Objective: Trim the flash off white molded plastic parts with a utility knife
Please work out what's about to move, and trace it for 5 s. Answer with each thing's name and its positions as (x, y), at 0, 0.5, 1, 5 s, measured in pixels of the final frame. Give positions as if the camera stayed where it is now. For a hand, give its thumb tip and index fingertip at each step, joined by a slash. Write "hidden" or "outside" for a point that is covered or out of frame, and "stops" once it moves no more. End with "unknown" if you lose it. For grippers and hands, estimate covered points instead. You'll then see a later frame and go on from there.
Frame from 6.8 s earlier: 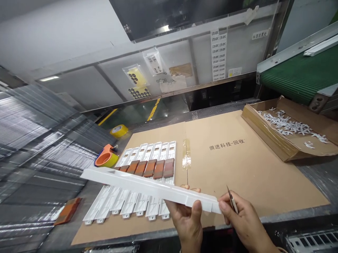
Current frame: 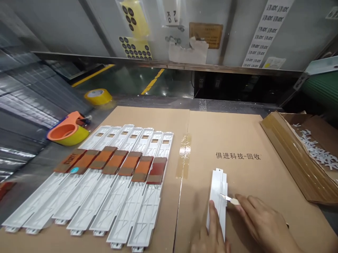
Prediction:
long white ribbed plastic part: hidden hidden (214, 211) (164, 251)
cream-handled utility knife: (235, 202) (229, 199) (246, 184) (260, 205)
right hand: (238, 208)/(235, 199) (233, 203)/(231, 200) (249, 190)/(246, 185) outside/(174, 205)

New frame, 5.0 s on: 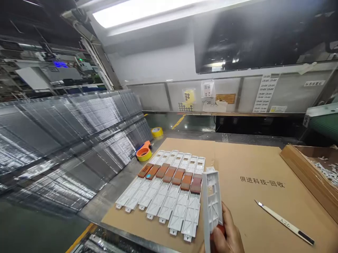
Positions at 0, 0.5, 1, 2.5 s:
long white ribbed plastic part: (212, 221) (223, 234) (222, 238) (210, 251)
orange-brown taped block: (221, 231) outside outside outside
right hand: (213, 225)/(213, 201) (222, 220)/(219, 203) (218, 222)/(216, 214) outside/(232, 226)

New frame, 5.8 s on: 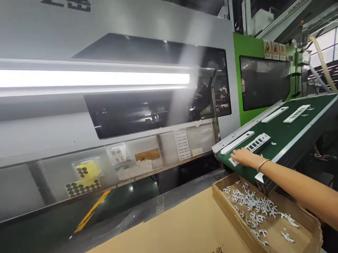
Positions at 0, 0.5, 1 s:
white plastic part with square holes: (252, 148) outside outside

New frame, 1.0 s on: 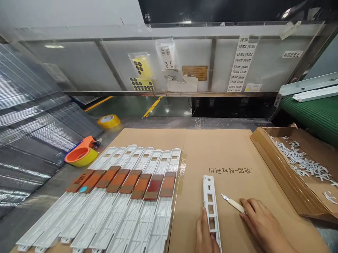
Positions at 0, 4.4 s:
left hand: (208, 235)/(202, 210) outside
right hand: (243, 211)/(240, 202) outside

